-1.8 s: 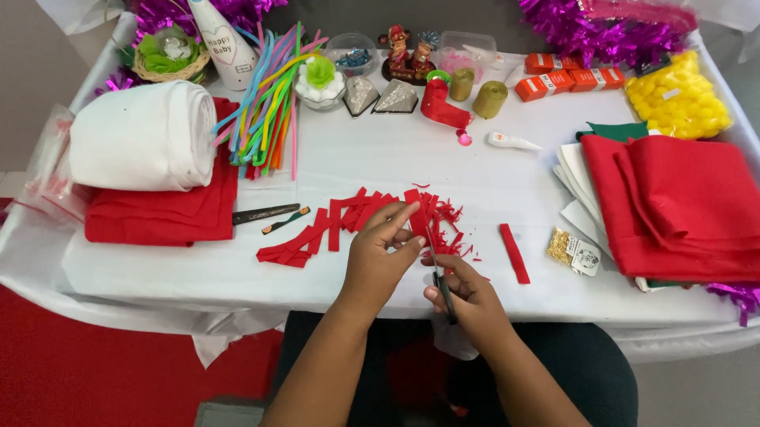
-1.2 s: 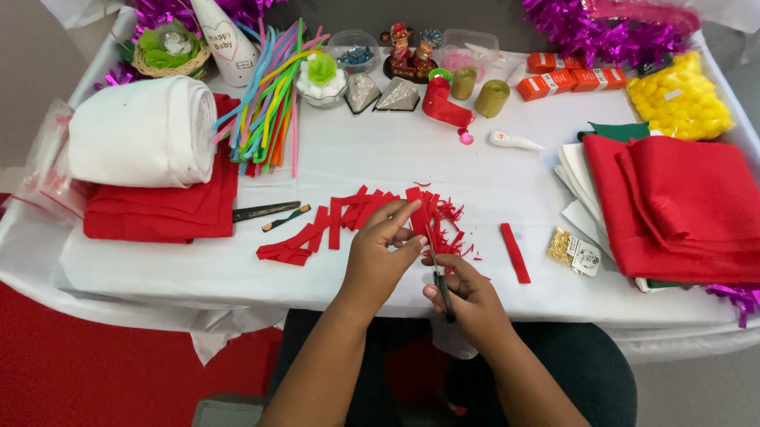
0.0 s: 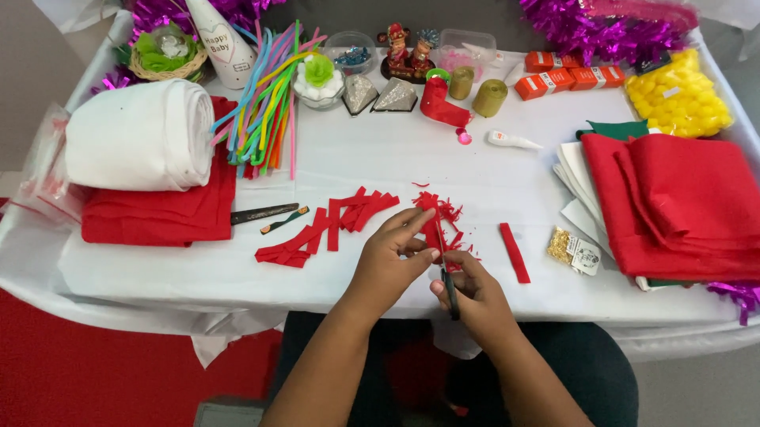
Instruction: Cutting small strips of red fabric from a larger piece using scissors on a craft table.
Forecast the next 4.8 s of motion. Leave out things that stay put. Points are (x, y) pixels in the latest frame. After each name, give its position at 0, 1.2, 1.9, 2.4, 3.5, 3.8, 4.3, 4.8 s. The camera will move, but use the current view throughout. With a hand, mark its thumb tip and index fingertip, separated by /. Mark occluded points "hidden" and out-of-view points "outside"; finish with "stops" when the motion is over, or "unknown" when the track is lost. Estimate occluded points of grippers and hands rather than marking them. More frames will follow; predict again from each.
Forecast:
black-handled scissors: (445, 275) (444, 277) (447, 277) (447, 276) (450, 269) (475, 254) (481, 264) (483, 260)
red felt strip: (432, 236) (431, 240) (437, 243) (437, 245) (438, 244) (436, 248) (449, 277) (447, 279)
left hand: (434, 253)/(434, 209) (425, 247)/(427, 210) (432, 253)/(432, 212) (432, 256)/(433, 214) (433, 255)/(433, 213) (432, 259)/(433, 217) (440, 284)/(454, 251) (437, 286)/(452, 254)
right hand: (432, 282)/(435, 263) (427, 285)/(435, 262) (430, 283)/(438, 262) (432, 281)/(439, 259) (435, 277)/(443, 257) (454, 264)/(468, 242) (462, 260)/(489, 241) (469, 256)/(493, 239)

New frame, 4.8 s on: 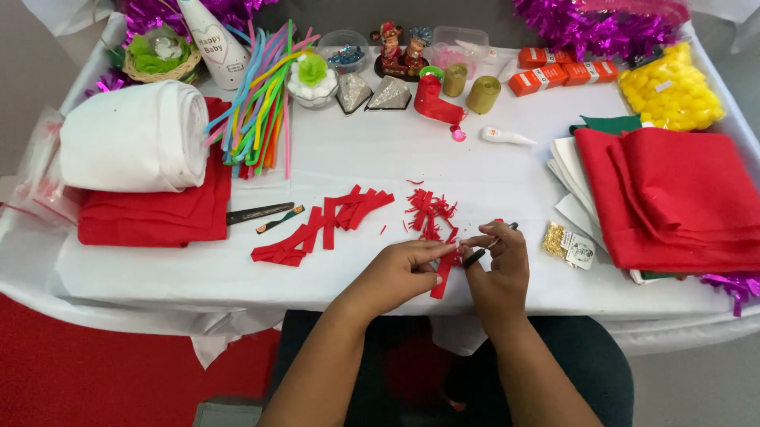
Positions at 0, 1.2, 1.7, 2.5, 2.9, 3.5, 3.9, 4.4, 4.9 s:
black-handled scissors: (477, 253) (457, 270) (455, 271) (466, 261) (470, 274) (466, 276) (464, 276) (469, 271) (463, 279)
red felt strip: (443, 273) (437, 257) (439, 256) (428, 251) (421, 257) (417, 267) stops
left hand: (432, 279)/(447, 247) (435, 264)/(443, 240) (436, 266)/(443, 242) (423, 257)/(439, 236) (410, 262)/(437, 241) (407, 271)/(441, 251) stops
right hand: (464, 249)/(487, 232) (441, 286)/(444, 268) (438, 284)/(441, 268) (445, 275)/(447, 257) (444, 288)/(447, 259) (445, 299)/(450, 265) (447, 304)/(450, 269) (450, 296)/(454, 261) (449, 304)/(454, 266)

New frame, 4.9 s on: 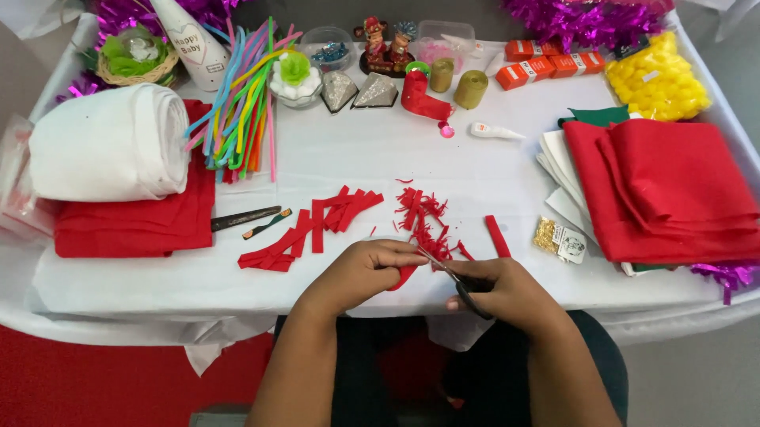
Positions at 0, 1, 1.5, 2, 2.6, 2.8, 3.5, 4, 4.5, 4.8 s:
black-handled scissors: (456, 280) (486, 238) (460, 251) (446, 258) (434, 266) (426, 270) (419, 271) (420, 272) (420, 271) (462, 245)
red felt strip: (405, 272) (410, 243) (402, 226) (392, 224) (393, 221) (385, 220) (391, 226) stops
left hand: (393, 277)/(428, 257) (405, 251)/(415, 227) (407, 254)/(401, 201) (386, 233)/(381, 195) (395, 229)/(390, 205) (396, 230)/(395, 207) (410, 230)/(401, 211) (411, 232)/(403, 212) (405, 231)/(398, 210) (401, 241)/(391, 200)
right hand: (443, 307)/(446, 267) (458, 257)/(468, 219) (438, 271)/(446, 232) (429, 273)/(439, 250) (417, 275)/(428, 258) (408, 280)/(418, 267) (404, 284)/(413, 270) (404, 283)/(413, 266) (403, 281)/(414, 267) (435, 258)/(447, 237)

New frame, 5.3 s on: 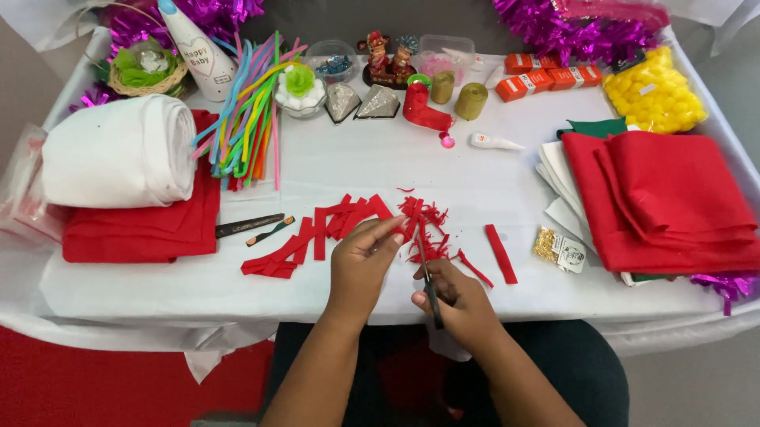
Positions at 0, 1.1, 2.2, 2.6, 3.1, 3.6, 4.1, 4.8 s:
red felt strip: (384, 215) (392, 226) (395, 226) (396, 226) (397, 228) (396, 227) (406, 234) (407, 235)
left hand: (401, 238)/(403, 215) (399, 251)/(382, 197) (402, 252)/(385, 199) (403, 252)/(387, 201) (404, 253)/(388, 201) (402, 252)/(386, 200) (411, 259)/(400, 202) (413, 261)/(401, 204)

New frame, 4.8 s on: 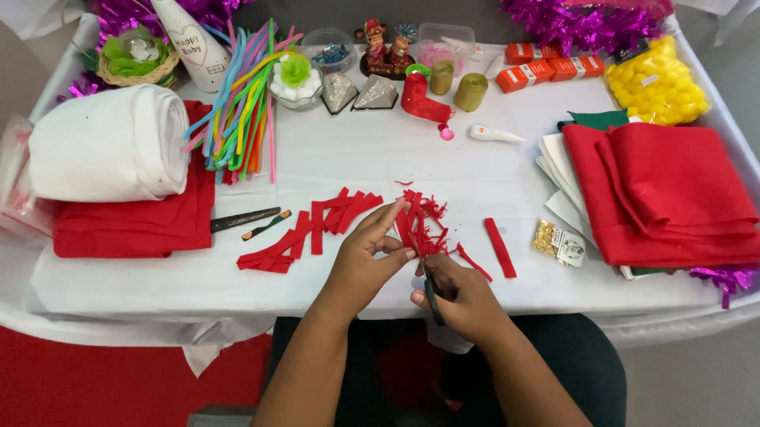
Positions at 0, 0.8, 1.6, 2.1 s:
left hand: (410, 256)/(398, 197) (412, 257)/(399, 198) (412, 256)/(400, 199) (418, 260)/(414, 201)

